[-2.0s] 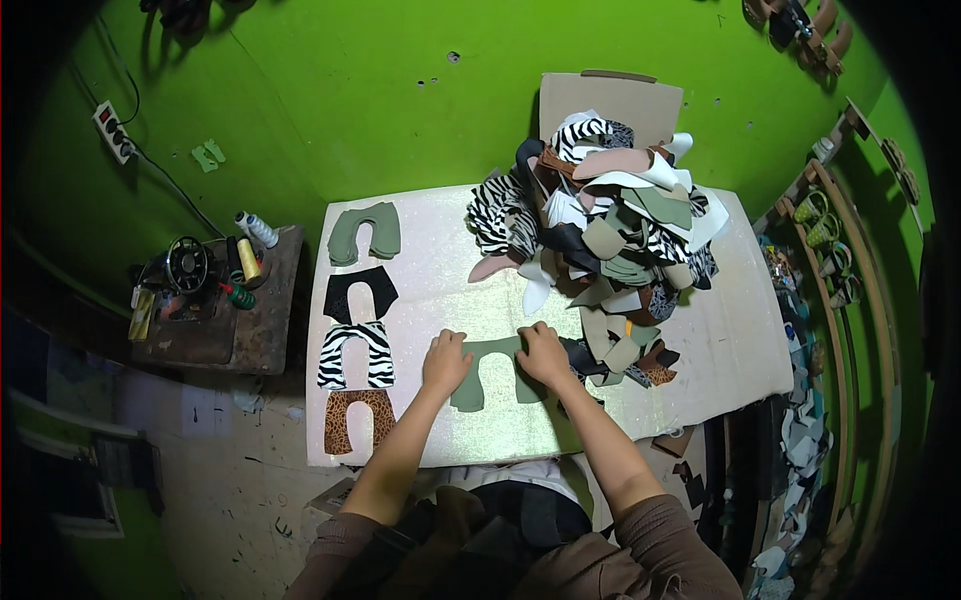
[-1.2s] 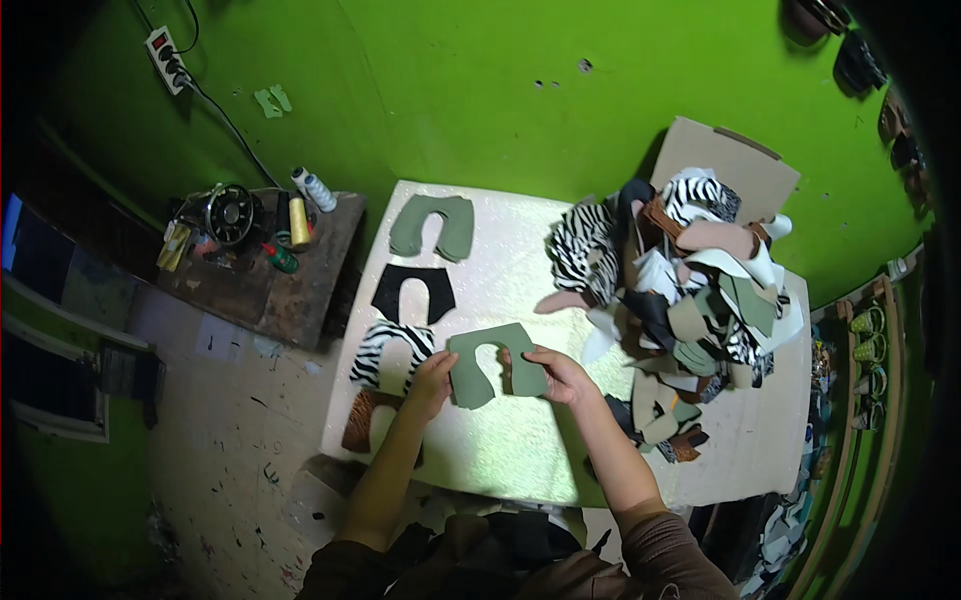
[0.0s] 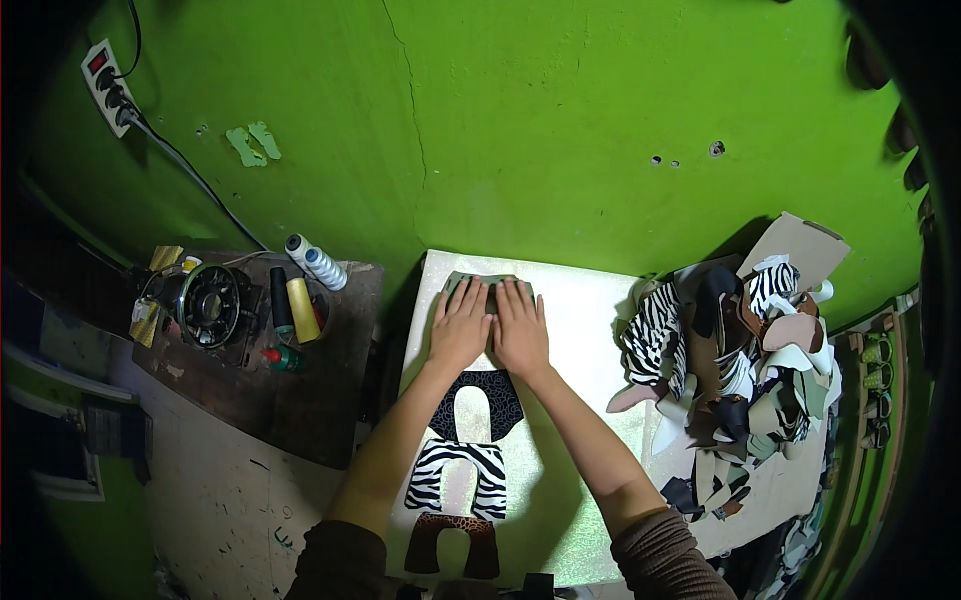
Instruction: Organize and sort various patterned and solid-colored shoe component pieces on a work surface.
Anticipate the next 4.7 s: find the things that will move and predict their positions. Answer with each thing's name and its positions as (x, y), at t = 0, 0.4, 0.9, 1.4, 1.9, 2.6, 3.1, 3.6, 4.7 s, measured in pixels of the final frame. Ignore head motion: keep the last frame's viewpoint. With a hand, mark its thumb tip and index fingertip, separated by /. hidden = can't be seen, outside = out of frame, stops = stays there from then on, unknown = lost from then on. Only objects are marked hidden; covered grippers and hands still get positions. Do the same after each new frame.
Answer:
leopard-print U-shaped shoe piece: hidden hidden hidden hidden hidden hidden (746, 451) (761, 478) (688, 544)
left hand: (485, 316)/(479, 284) (477, 321)/(473, 287) (524, 404)/(513, 371) (625, 502)/(618, 498) (664, 498)/(660, 494) (677, 491)/(675, 481) (697, 483)/(697, 473) (698, 509)/(697, 497) (701, 519)/(697, 509)
right hand: (502, 317)/(507, 284) (487, 323)/(498, 289) (533, 424)/(534, 392) (627, 508)/(629, 501) (664, 511)/(663, 504) (697, 490)/(697, 482) (746, 452)/(753, 438) (748, 495)/(755, 484) (700, 529)/(703, 517)

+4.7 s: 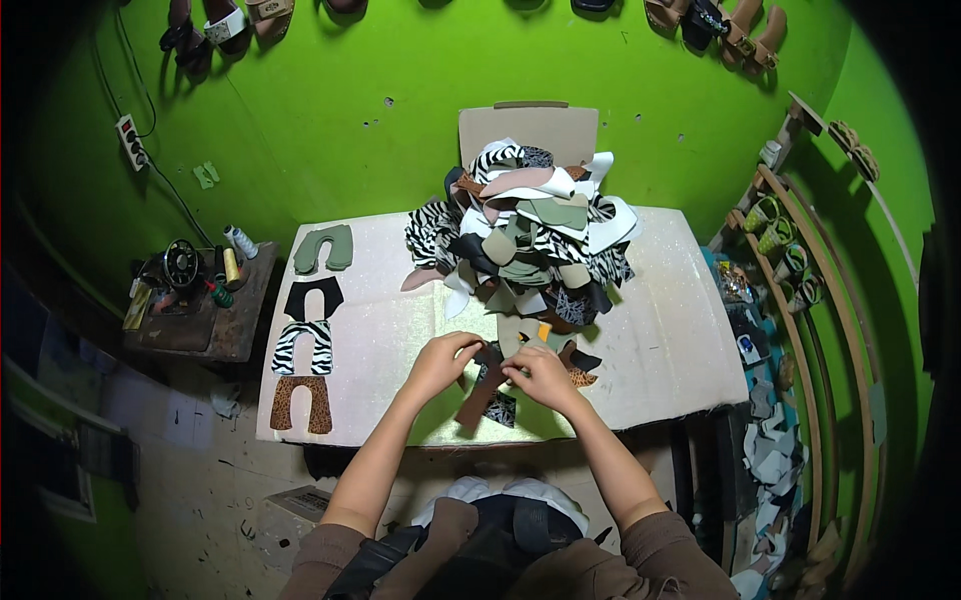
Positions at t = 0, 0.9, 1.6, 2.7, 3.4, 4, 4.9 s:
leopard-print U-shaped shoe piece: (486, 384) (427, 386) (419, 378) (419, 378) (419, 378) (432, 379) (330, 396)
leopard-print U-shaped shoe piece: (574, 366) (574, 366) hidden (494, 390) (434, 380) (435, 379) (339, 396)
left hand: (478, 347)/(479, 343) (407, 387)/(405, 385) (507, 386)/(503, 368) (462, 384)/(459, 384) (405, 387)/(401, 385) (422, 390)/(420, 369) (316, 400)/(319, 400)
right hand: (506, 375)/(506, 363) (454, 375)/(454, 373) (558, 365)/(552, 351) (524, 397)/(521, 395) (458, 382)/(462, 380) (452, 386)/(449, 365) (359, 397)/(360, 395)

